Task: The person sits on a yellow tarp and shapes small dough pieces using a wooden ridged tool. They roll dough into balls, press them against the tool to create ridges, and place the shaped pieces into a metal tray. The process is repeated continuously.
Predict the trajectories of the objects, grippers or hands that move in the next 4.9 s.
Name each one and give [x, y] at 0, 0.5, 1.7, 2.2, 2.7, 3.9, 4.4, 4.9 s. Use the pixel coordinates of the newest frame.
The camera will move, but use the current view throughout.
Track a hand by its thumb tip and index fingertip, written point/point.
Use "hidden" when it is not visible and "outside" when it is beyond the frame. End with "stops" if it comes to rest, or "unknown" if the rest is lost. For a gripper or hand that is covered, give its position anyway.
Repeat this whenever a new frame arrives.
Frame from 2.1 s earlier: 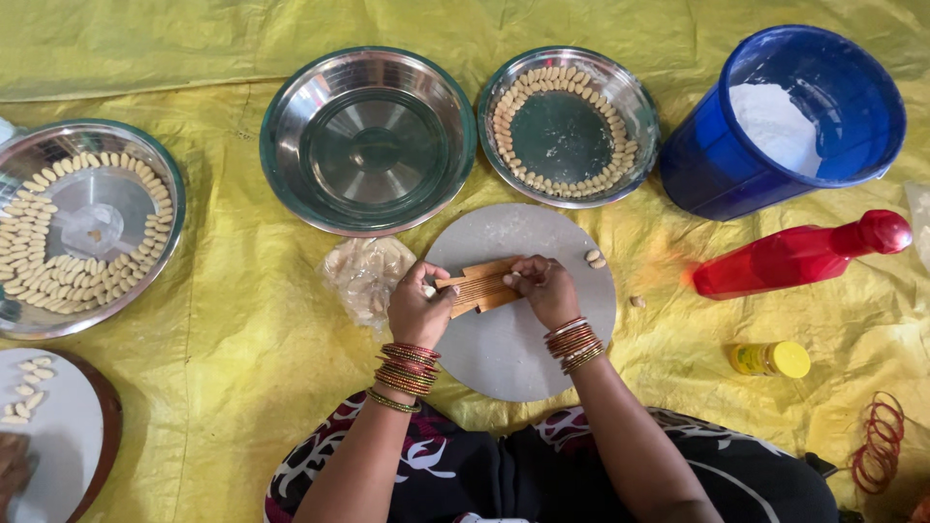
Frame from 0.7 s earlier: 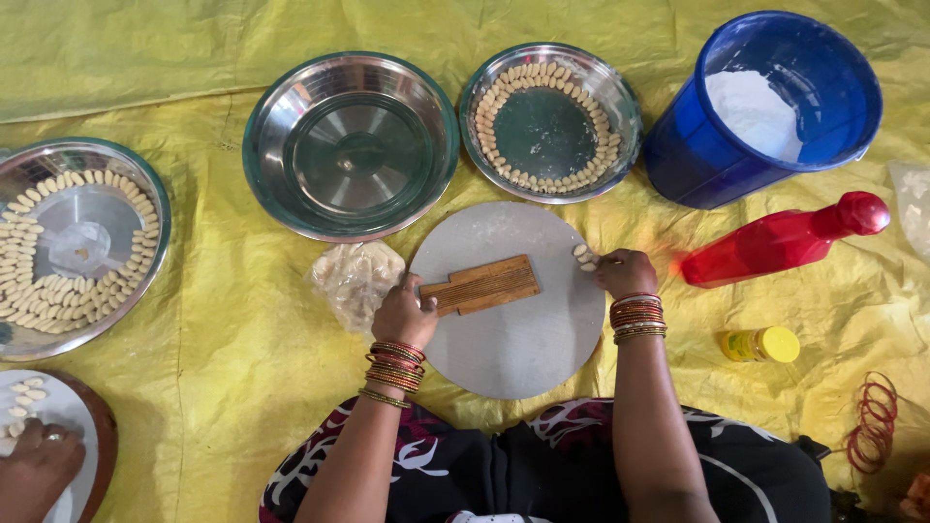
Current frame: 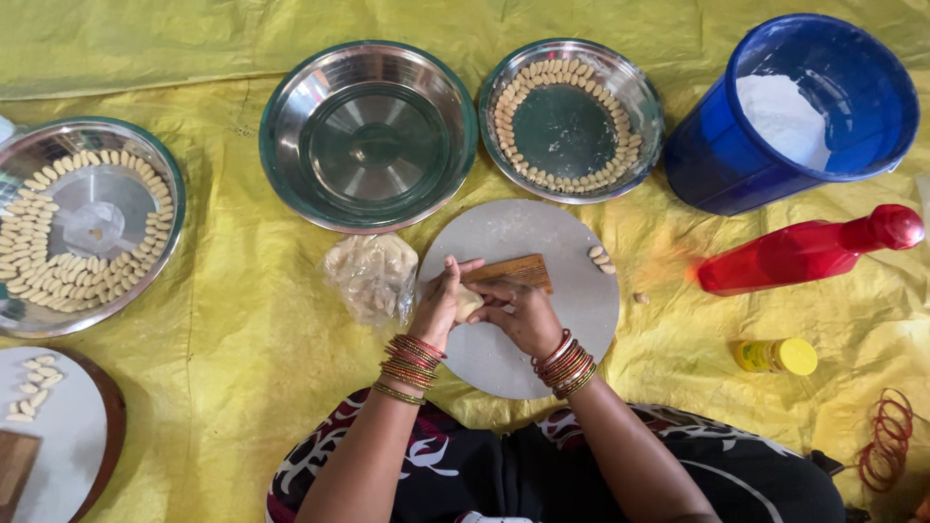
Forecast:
wooden ridged paddle: [503, 276] [503, 276] [503, 276] [503, 276] [503, 276] [492, 286] [486, 284] [483, 285]
large dough ball: [466, 304] [474, 309] [451, 307] [454, 310] [456, 309] hidden [431, 286] [434, 290]
small dough piece: hidden hidden [549, 255] [556, 256] [550, 254] [540, 265] [516, 272] [506, 276]
left hand: [451, 262]/[483, 267] [495, 291]/[503, 269] [460, 285]/[465, 278] [467, 279]/[472, 269] [472, 280]/[476, 268] [455, 318]/[440, 282] [465, 286]/[449, 273] [463, 288]/[445, 274]
right hand: [474, 318]/[470, 285] [500, 301]/[490, 294] [566, 256]/[553, 250] [559, 254]/[554, 251] [552, 254]/[546, 256] [540, 267]/[534, 260] [517, 273]/[514, 267] [506, 277]/[509, 272]

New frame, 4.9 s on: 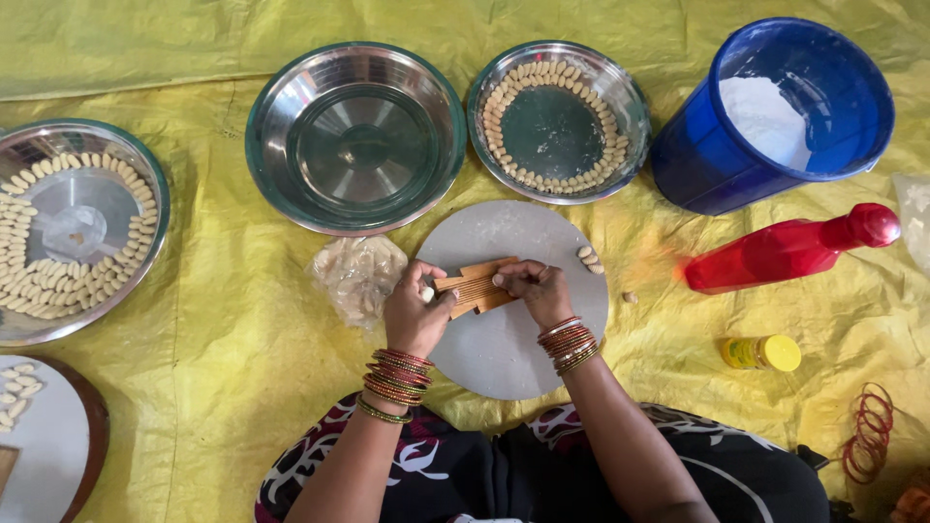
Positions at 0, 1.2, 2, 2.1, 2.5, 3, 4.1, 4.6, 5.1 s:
large dough ball: [427, 293] [424, 295] [427, 295] [425, 296] [425, 295] [422, 293] [444, 308] [467, 316] [469, 310]
small dough piece: [498, 279] [508, 277] [514, 279] [516, 280] [517, 275] hidden [598, 287] stops
left hand: [456, 292]/[438, 278] [451, 294]/[436, 282] [454, 292]/[442, 283] [453, 292]/[440, 284] [452, 292]/[440, 283] [449, 291]/[437, 282] [449, 271]/[447, 263] [465, 277]/[489, 277] [489, 290]/[489, 258]
right hand: [499, 280]/[501, 274] [515, 279]/[518, 276] [522, 281]/[522, 280] [525, 282]/[521, 280] [526, 265]/[531, 259] [560, 270]/[559, 262] [589, 254]/[588, 252] [474, 314]/[467, 294] [490, 299]/[482, 293]

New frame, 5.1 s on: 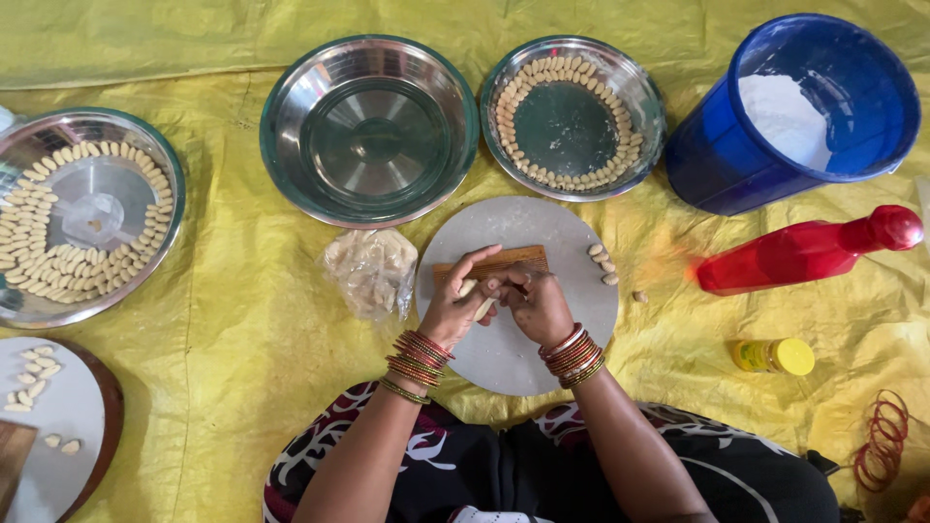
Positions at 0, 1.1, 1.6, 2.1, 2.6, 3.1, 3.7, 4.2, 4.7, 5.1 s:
wooden ridged paddle: [497, 264] [497, 264] [497, 264] [497, 264] [497, 264] [497, 264] [483, 275] [494, 287] [480, 288] [479, 289]
large dough ball: [477, 301] [452, 288] [471, 314] [478, 315] [468, 312] [463, 305] hidden hidden [434, 285] [434, 287]
small dough piece: hidden [572, 245] [522, 263] [498, 284] [529, 263] [541, 259] [541, 257] [538, 261] [501, 280] [502, 285]
left hand: [497, 281]/[498, 249] [477, 275]/[480, 280] [480, 273]/[493, 287] [491, 283]/[497, 294] [483, 291]/[481, 298] [471, 279]/[476, 283] [452, 297]/[423, 270] [464, 278]/[452, 294] [467, 273]/[455, 281] [465, 275]/[452, 283]
right hand: [498, 290]/[490, 284] [576, 243]/[571, 237] [527, 271]/[521, 254] [500, 295]/[496, 276] [530, 266]/[529, 259] [543, 259]/[542, 253] [546, 262]/[540, 262] [538, 261]/[535, 261] [502, 281]/[506, 280] [503, 282]/[510, 280]

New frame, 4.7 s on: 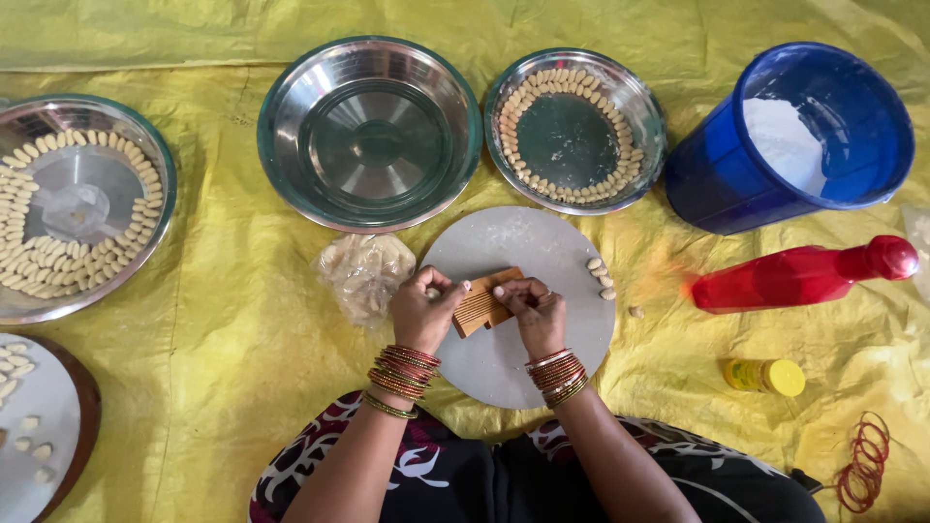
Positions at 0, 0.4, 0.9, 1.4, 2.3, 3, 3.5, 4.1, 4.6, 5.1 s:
wooden ridged paddle: [482, 302] [482, 303] [482, 304] [483, 307] [487, 303] [504, 293] stops
large dough ball: [432, 293] [431, 296] [431, 295] [429, 296] hidden [448, 313] [468, 322] stops
small dough piece: [500, 292] [500, 297] [506, 295] [509, 290] hidden [580, 256] stops
small dough piece: hidden hidden hidden hidden hidden hidden hidden hidden [488, 308] [504, 289]
left hand: [466, 283]/[453, 290] [463, 285]/[449, 292] [463, 286]/[449, 292] [462, 287]/[448, 293] [443, 285]/[430, 291] [454, 273]/[458, 273] [464, 275]/[477, 256] [490, 285]/[468, 254] [484, 281]/[467, 246] [491, 294]/[477, 250]
right hand: [499, 292]/[502, 291] [500, 293]/[506, 291] [508, 290]/[515, 288] [514, 291]/[517, 290] [561, 278]/[560, 262] [483, 308]/[482, 281] [480, 322]/[471, 300] [498, 301]/[494, 289] [488, 309]/[479, 290] [499, 294]/[501, 286]

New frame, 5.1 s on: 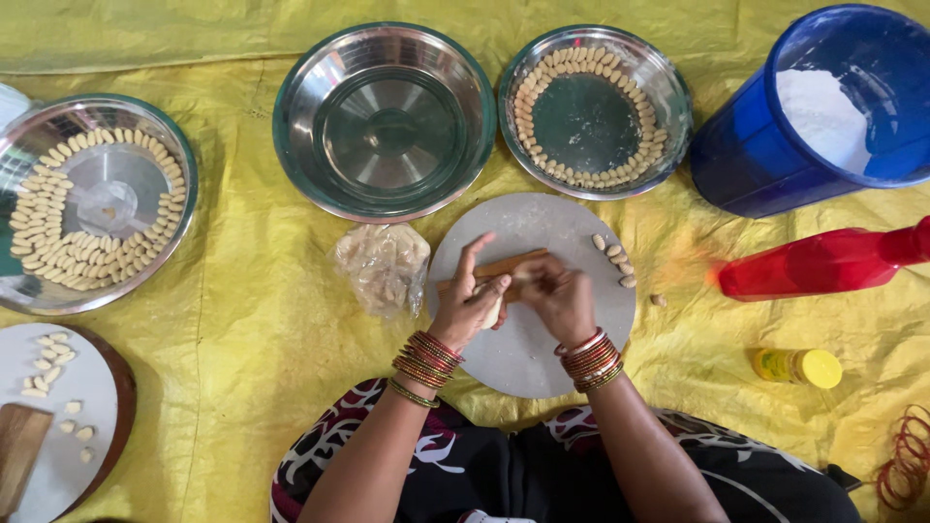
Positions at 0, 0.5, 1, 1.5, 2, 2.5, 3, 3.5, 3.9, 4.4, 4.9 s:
wooden ridged paddle: [503, 273] [503, 273] [521, 281] [516, 280] [522, 279] [516, 278] [511, 277] stops
large dough ball: [491, 309] [457, 288] hidden hidden hidden hidden hidden hidden hidden hidden hidden
small dough piece: [522, 275] [573, 247] [589, 250] [583, 253] [586, 247] [544, 264] [520, 272] [526, 271] stops
left hand: [507, 280]/[493, 236] [473, 275]/[466, 254] [484, 306]/[456, 271] [452, 306]/[450, 279] [478, 321]/[462, 280] [478, 280]/[470, 271] [475, 280]/[473, 269] [477, 279]/[476, 268] [474, 280]/[473, 266] [471, 277]/[471, 263] [463, 271]/[461, 260]
right hand: [516, 280]/[518, 271] [586, 249]/[576, 241] [594, 238]/[580, 246] [580, 253]/[576, 235] [585, 249]/[581, 239] [544, 263]/[538, 261] [516, 273]/[518, 269] [525, 271]/[526, 265] [528, 267]/[531, 264] [537, 266]/[539, 264] [547, 257]/[541, 264]

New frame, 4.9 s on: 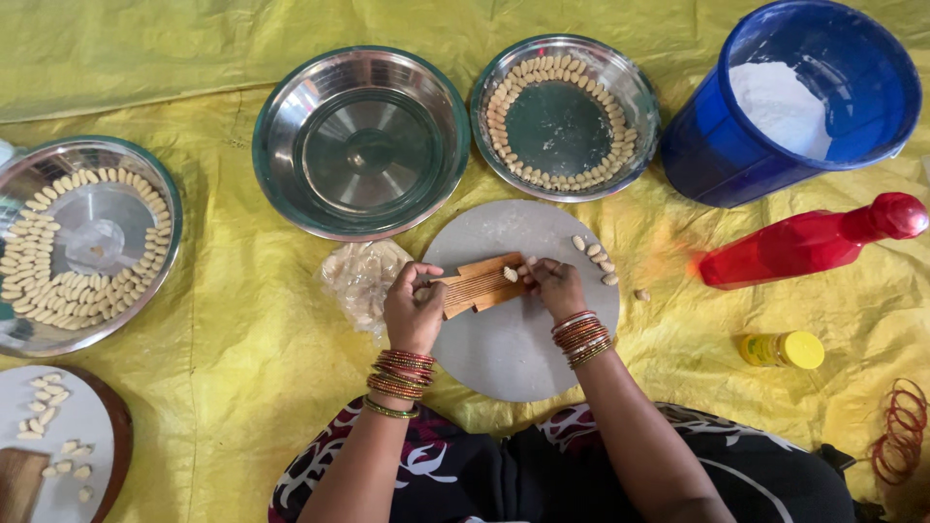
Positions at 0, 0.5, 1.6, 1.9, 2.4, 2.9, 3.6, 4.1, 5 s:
wooden ridged paddle: [481, 285] [480, 283] [497, 272] stops
large dough ball: hidden hidden [459, 313] [469, 321] [477, 309] [482, 310] [461, 318] [445, 301] hidden
small dough piece: [510, 273] [522, 268] [572, 251] [572, 251] [572, 251] [572, 251] hidden hidden hidden
small dough piece: hidden hidden hidden hidden hidden [508, 277] [547, 246] [530, 260] [542, 257]
left hand: [442, 284]/[439, 274] [440, 284]/[437, 277] [459, 274]/[460, 263] [475, 282]/[480, 267] [483, 282]/[473, 268] [493, 289]/[486, 272] [464, 279]/[474, 282] [475, 291]/[466, 296] [463, 300]/[459, 289]
right hand: [529, 263]/[523, 271] [528, 262]/[524, 259] [476, 317]/[469, 283] [478, 315]/[474, 304] [498, 298]/[483, 287] [516, 282]/[503, 278] [556, 247]/[549, 235] [542, 260]/[539, 252] [544, 255]/[538, 249]

